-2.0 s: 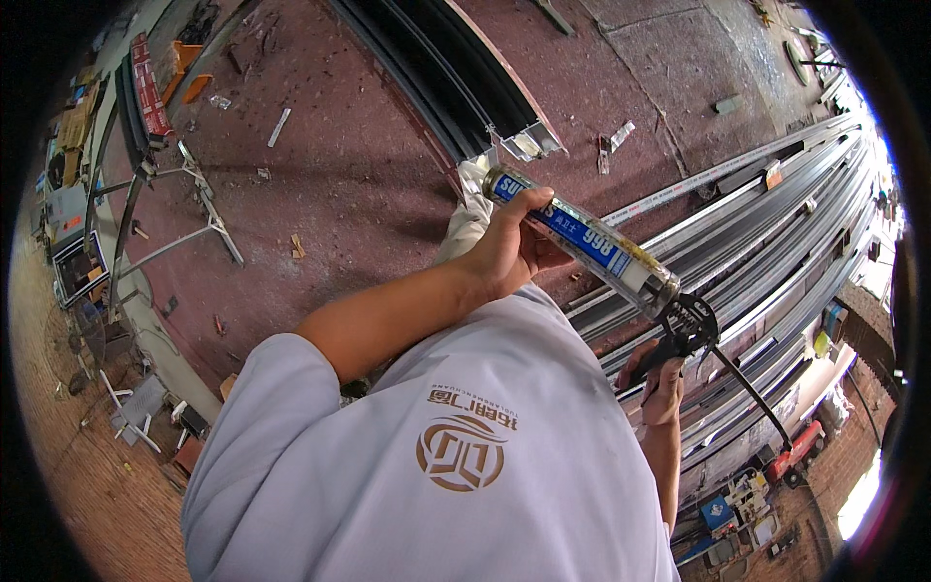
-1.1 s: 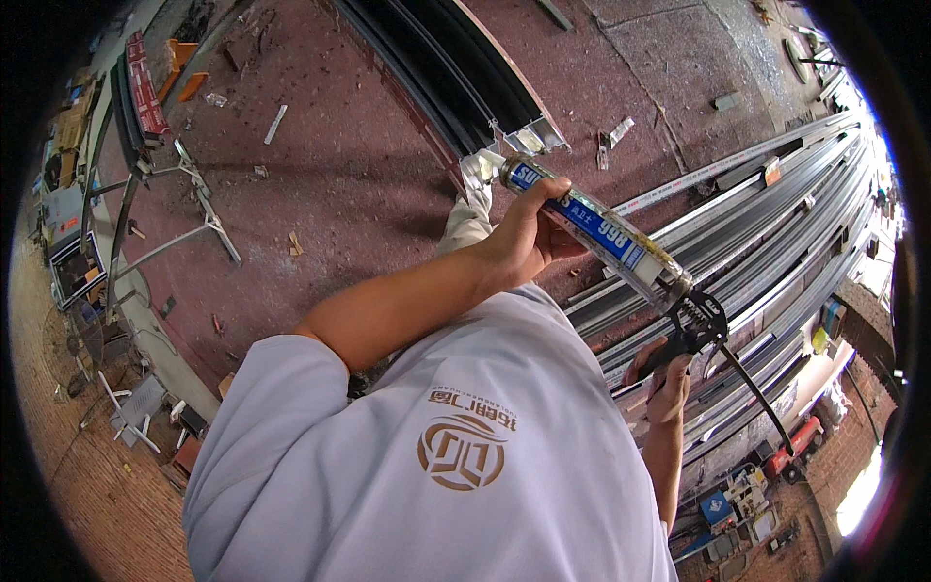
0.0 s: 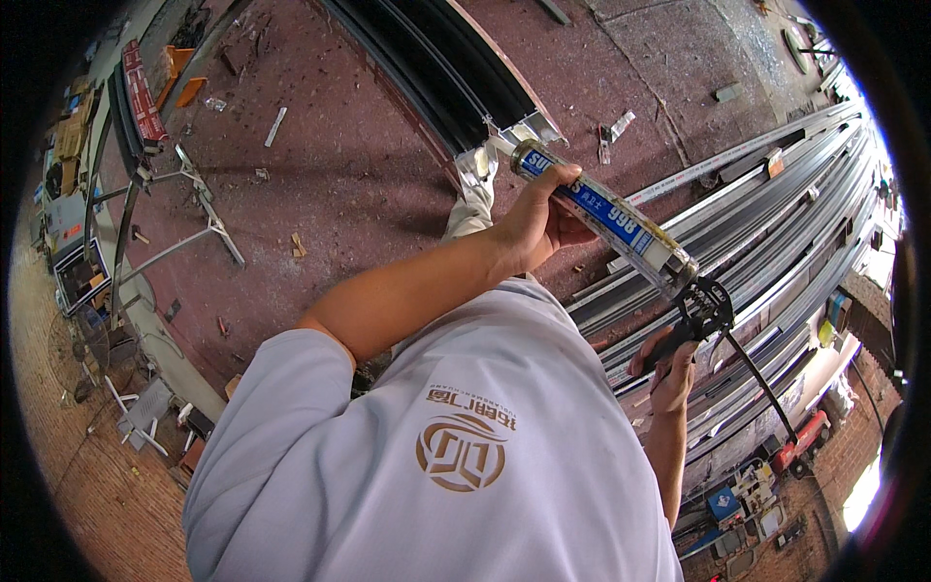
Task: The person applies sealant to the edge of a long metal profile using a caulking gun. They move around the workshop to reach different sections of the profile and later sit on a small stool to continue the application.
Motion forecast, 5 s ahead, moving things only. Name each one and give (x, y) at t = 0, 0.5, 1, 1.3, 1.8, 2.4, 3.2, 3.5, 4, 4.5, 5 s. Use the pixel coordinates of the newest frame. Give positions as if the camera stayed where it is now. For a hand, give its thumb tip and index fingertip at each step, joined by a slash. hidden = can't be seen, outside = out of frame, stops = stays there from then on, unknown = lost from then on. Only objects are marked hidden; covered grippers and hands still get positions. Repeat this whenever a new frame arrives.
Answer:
caulking gun with blue-labelled sealant tube: (650, 252) (648, 255) (642, 263) (638, 268) (639, 265) (632, 276) (626, 283) (624, 283) (637, 264) stops
left hand: (570, 164)/(587, 193) (574, 172)/(588, 199) (570, 183)/(584, 207) (565, 191)/(582, 214) (566, 180)/(579, 204) (563, 197)/(577, 219) (549, 203)/(573, 227) (548, 201)/(567, 227) (555, 173)/(570, 198) (552, 183)/(574, 209) (553, 175)/(573, 203)
right hand: (695, 351)/(647, 352) (693, 350)/(645, 353) (685, 351)/(638, 356) (681, 354)/(636, 360) (678, 358)/(636, 358) (670, 365)/(631, 363) (667, 377)/(633, 367) (669, 376)/(634, 368) (676, 365)/(633, 361) stops

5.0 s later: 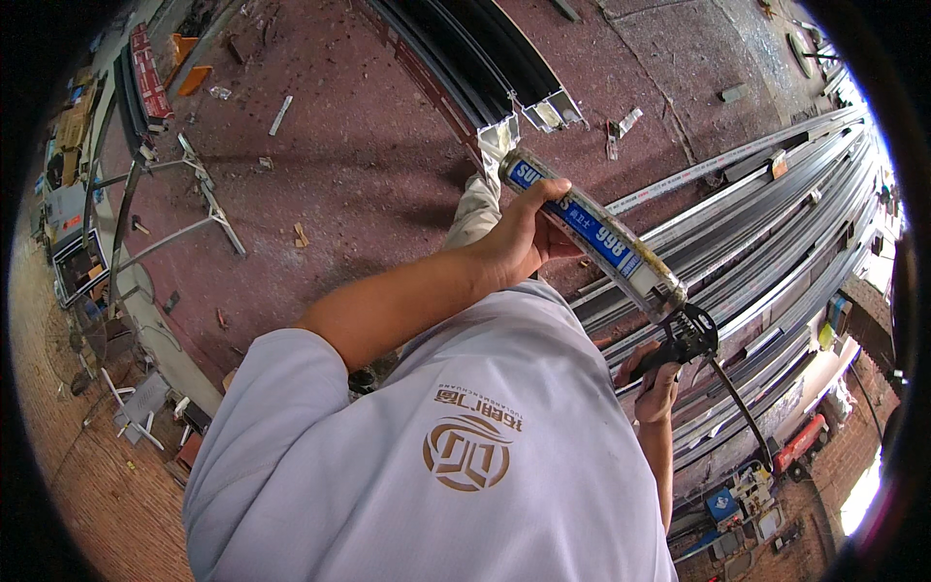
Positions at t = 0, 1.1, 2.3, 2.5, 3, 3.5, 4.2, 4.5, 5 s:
caulking gun with blue-labelled sealant tube: (642, 269) (649, 284) (658, 253) (646, 255) (631, 255) (643, 256) (627, 254) (629, 259) (630, 268)
left hand: (562, 179)/(581, 208) (579, 192)/(598, 218) (629, 146)/(629, 167) (616, 151)/(611, 163) (590, 159)/(593, 169) (605, 150)/(609, 164) (585, 157)/(589, 169) (588, 164)/(593, 177) (599, 175)/(597, 184)
right hand: (677, 373)/(635, 363) (678, 381)/(640, 355) (654, 353)/(640, 325) (644, 350)/(631, 338) (638, 356)/(635, 340) (643, 358)/(638, 333) (636, 356)/(633, 337) stops

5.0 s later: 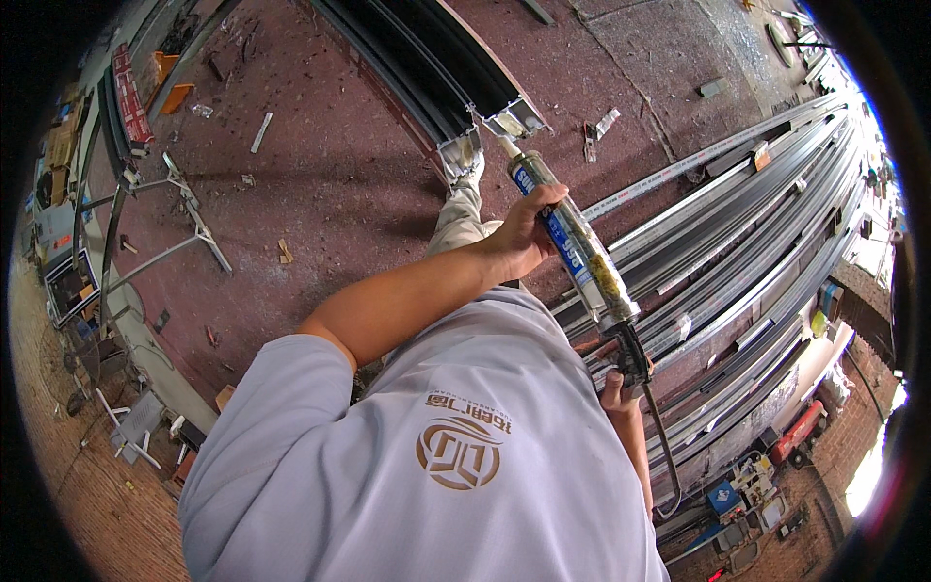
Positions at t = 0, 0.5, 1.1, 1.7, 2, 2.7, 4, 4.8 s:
caulking gun with blue-labelled sealant tube: (601, 279) (608, 280) (622, 272) (629, 275) (632, 277) (630, 267) (621, 270) (646, 292)
left hand: (563, 189)/(563, 198) (573, 190)/(575, 201) (592, 182)/(598, 199) (601, 184)/(603, 201) (608, 187)/(608, 205) (592, 159)/(597, 177) (599, 182)/(594, 197) (633, 205)/(629, 229)
right hand: (610, 370)/(610, 349) (617, 369)/(611, 353) (626, 366)/(618, 353) (635, 368)/(619, 351) (634, 367)/(620, 351) (635, 363)/(616, 347) (620, 350)/(625, 346) (636, 367)/(626, 371)

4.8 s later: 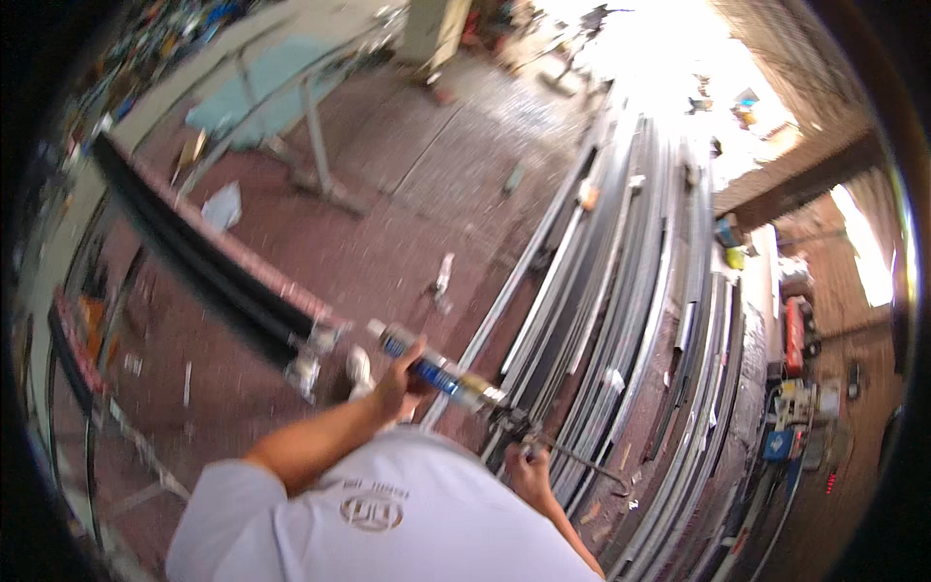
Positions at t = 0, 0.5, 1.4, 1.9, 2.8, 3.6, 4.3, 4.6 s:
caulking gun with blue-labelled sealant tube: (473, 393) (521, 364) (607, 223) (554, 122) (451, 6) outside outside (238, 5)
left hand: (418, 343)/(430, 360) (468, 324)/(479, 343) (473, 153)/(481, 165) (441, 164)/(433, 174) outside/(442, 5) outside outside (226, 6)/(234, 6)
right hand: (511, 448)/(508, 456) (609, 429)/(576, 420) (637, 246)/(624, 260) (575, 129)/(568, 141) (490, 7)/(480, 13) outside outside outside/(252, 3)

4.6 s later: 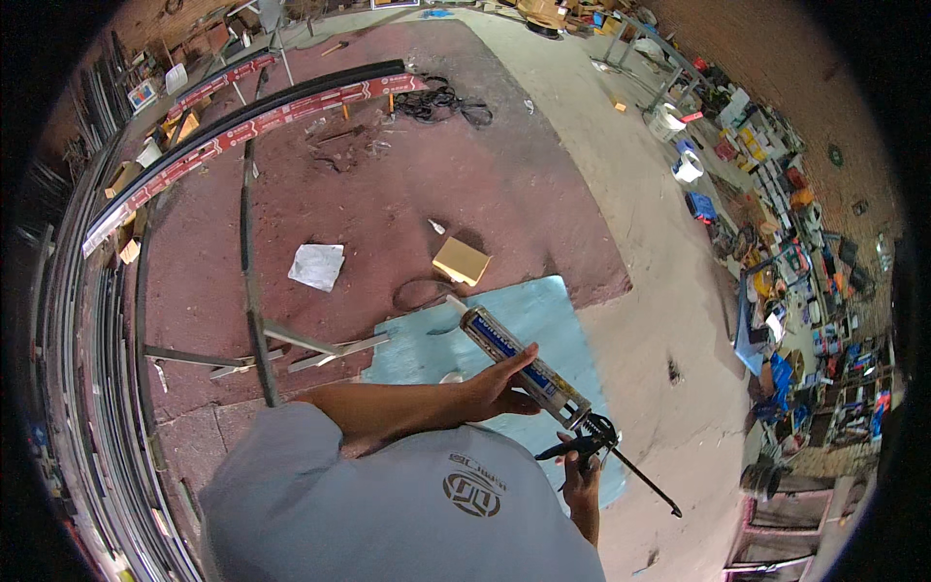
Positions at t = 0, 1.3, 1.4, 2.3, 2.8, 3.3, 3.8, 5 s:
caulking gun with blue-labelled sealant tube: (554, 393) (565, 84) (556, 74) (473, 45) (448, 42) (442, 37) (444, 38) (449, 41)
left hand: (530, 345)/(545, 380) (530, 71)/(543, 85) (521, 63)/(534, 74) (434, 57)/(444, 65) (416, 67)/(429, 67) stops
right hand: (567, 456)/(567, 438) (603, 96)/(596, 107) (594, 83)/(584, 98) (508, 38)/(507, 50) (477, 20)/(485, 34) (468, 13)/(482, 25) (469, 14)/(484, 26) (479, 20)/(489, 33)

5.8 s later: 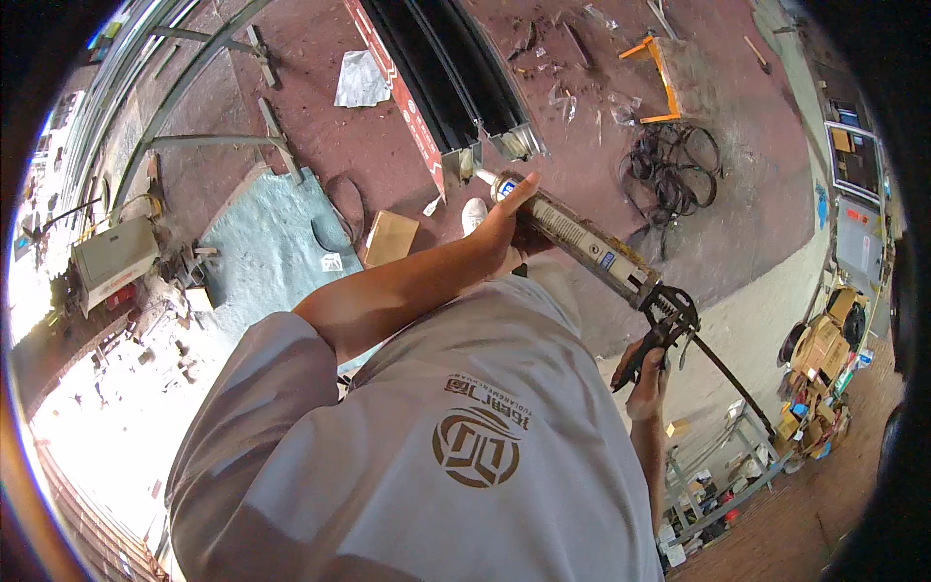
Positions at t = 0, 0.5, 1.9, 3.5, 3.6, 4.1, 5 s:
caulking gun with blue-labelled sealant tube: (612, 262) (591, 278) (531, 311) (580, 293) (581, 294) (582, 294) (568, 302)
left hand: (535, 174)/(547, 200) (528, 193)/(538, 212) (538, 202)/(537, 225) (573, 182)/(572, 211) (572, 182)/(571, 211) (574, 183)/(572, 211) (573, 189)/(569, 220)
right hand: (660, 353)/(632, 358) (632, 364)/(611, 361) (503, 399)/(503, 385) (563, 403)/(531, 401) (564, 402)/(531, 401) (565, 404)/(530, 400) (554, 431)/(532, 385)

